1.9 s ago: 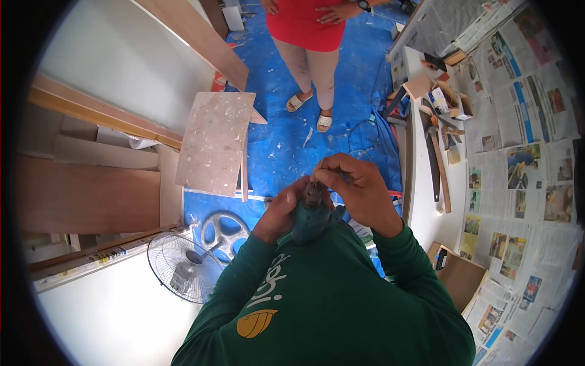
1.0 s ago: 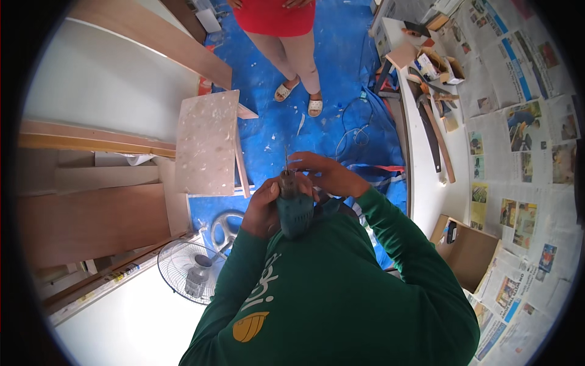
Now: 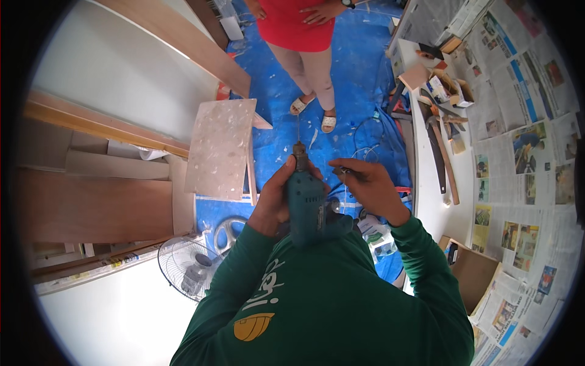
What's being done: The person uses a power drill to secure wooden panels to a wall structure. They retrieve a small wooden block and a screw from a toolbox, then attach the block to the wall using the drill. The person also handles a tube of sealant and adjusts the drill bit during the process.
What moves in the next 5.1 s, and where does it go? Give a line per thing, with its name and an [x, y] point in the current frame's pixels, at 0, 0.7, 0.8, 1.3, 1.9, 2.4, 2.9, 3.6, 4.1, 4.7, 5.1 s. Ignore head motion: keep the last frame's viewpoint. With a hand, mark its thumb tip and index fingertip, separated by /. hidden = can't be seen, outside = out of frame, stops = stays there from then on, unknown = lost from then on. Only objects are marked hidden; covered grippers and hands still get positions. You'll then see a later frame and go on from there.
teal corded power drill: [305, 203] [320, 202] [321, 200] [321, 193] [294, 192] [292, 201] [302, 195] [306, 195] [312, 203] [319, 212] [308, 195]
metal chuck key: [341, 171] [351, 156] [342, 157] [349, 153] [320, 158] [316, 153] [311, 149] [311, 148] [327, 155] hidden hidden
left hand: [286, 155]/[310, 162] [310, 160]/[328, 170] [315, 157]/[333, 168] [331, 148]/[351, 161] [313, 140]/[332, 155] [296, 142]/[310, 145] [305, 153]/[310, 156] [291, 145]/[314, 150] [307, 150]/[330, 165] [335, 166]/[348, 171] [303, 154]/[317, 157]
right hand: [343, 177]/[334, 168] [355, 164]/[348, 148] [351, 161]/[343, 148] [368, 161]/[355, 147] [337, 169]/[319, 145] [303, 151]/[306, 145] [311, 153]/[313, 146] [317, 157]/[320, 156] [340, 173]/[333, 163] [342, 186]/[344, 174] [307, 178]/[320, 166]

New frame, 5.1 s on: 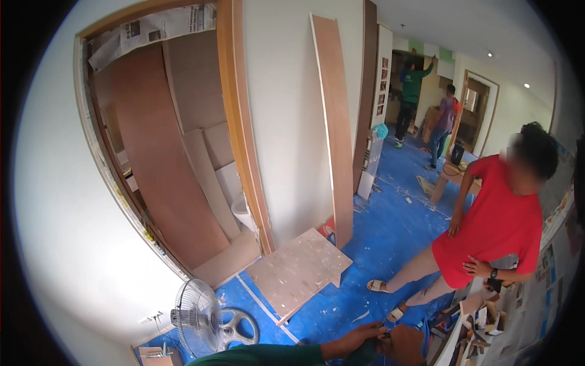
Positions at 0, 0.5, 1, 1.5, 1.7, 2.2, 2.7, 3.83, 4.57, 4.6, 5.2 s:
teal corded power drill: [366, 351] [346, 359] [356, 364] [352, 356] [353, 358] [361, 358] [357, 362] [357, 345] [369, 349] [369, 348] [365, 356]
metal chuck key: hidden hidden [382, 342] [385, 336] [382, 333] [384, 334] [384, 340] [403, 323] [391, 326] [391, 325] [391, 332]
left hand: [384, 326]/[388, 333] [366, 330]/[372, 336] [372, 338]/[374, 339] [362, 320]/[372, 331] [364, 321]/[374, 331] [379, 325]/[384, 337] [383, 329]/[385, 337] [369, 310]/[377, 318] [382, 314]/[393, 325] [383, 314]/[393, 326] [388, 322]/[391, 328]
right hand: [380, 341]/[391, 338] [369, 336]/[371, 331] [380, 349]/[387, 346] [382, 342]/[387, 339] [380, 338]/[385, 334] [388, 343]/[391, 334] [378, 344]/[387, 339] [403, 328]/[406, 321] [397, 330]/[396, 321] [397, 331]/[396, 322] [383, 333]/[392, 335]

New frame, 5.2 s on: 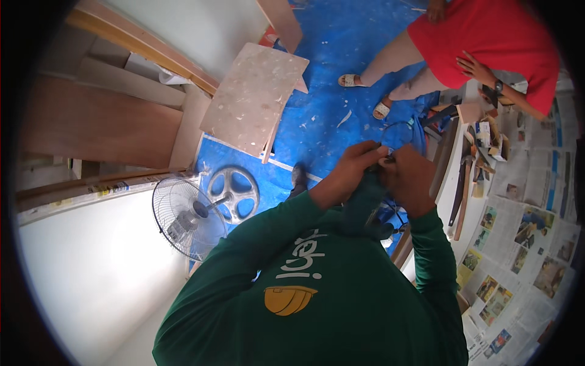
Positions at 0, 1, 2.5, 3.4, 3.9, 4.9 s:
teal corded power drill: [364, 203] [341, 192] [318, 168] [312, 85] outside outside
metal chuck key: [389, 159] [421, 175] [371, 217] hidden hidden [308, 29]
left hand: [382, 145]/[387, 152] [344, 129]/[357, 146] [326, 109]/[342, 128] [287, 59]/[297, 65] [267, 51]/[268, 51] [309, 161]/[312, 174]
right hand: [379, 161]/[391, 164] [412, 189]/[418, 183] [366, 225]/[368, 215] [330, 102]/[333, 89] [323, 0]/outside [312, 8]/[301, 8]

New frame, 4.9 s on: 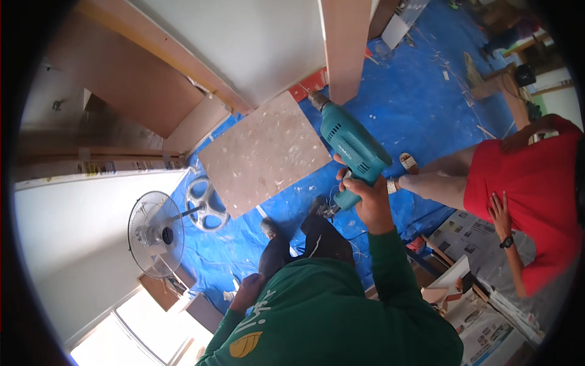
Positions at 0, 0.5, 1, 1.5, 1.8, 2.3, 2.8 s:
teal corded power drill: [353, 146] [353, 146] [343, 122] [298, 25] [258, 11] hidden hidden
metal chuck key: [324, 210] [322, 228] [327, 203] [235, 138] [198, 114] [92, 17] hidden
left hand: [264, 276]/[263, 281] [240, 283]/[243, 282] [185, 249]/[181, 242] unknown
right hand: [352, 181]/[346, 159] [355, 184]/[350, 157] [345, 167]/[343, 138] [302, 63]/[289, 51] [263, 49]/[252, 45] unknown

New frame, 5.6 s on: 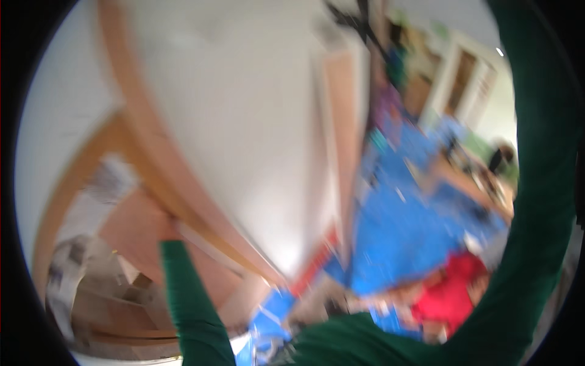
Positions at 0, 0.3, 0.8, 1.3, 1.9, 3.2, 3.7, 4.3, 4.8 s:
metal chuck key: [352, 20] [308, 12] [314, 35] [305, 37] [304, 31] [325, 2] outside outside outside
left hand: [145, 183]/[154, 174] [134, 178]/[148, 169] [138, 174]/[154, 162] [139, 173]/[155, 161] [141, 174]/[157, 164] [141, 176]/[155, 164] [123, 153]/[138, 143] [126, 149]/[139, 137] [130, 145]/[144, 136]

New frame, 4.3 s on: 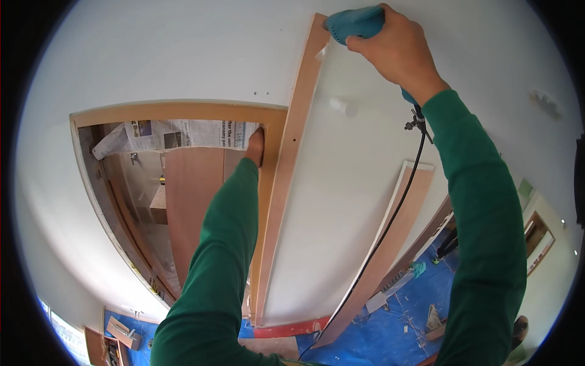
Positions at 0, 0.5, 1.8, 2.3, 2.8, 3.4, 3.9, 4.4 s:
teal corded power drill: [356, 24] [357, 27] [365, 25] [426, 116] [461, 240] [373, 322] [354, 337] [343, 334]
metal chuck key: [416, 124] [417, 124] [420, 126] [430, 198] [427, 280] [305, 332] [293, 339] [294, 345]
left hand: [262, 127]/[274, 129] [264, 129]/[275, 132] [267, 130]/[278, 132] [238, 127]/[246, 126] [243, 121]/[249, 118] [255, 117]/[262, 118] [268, 193]/[271, 188] [341, 311]/[338, 318]

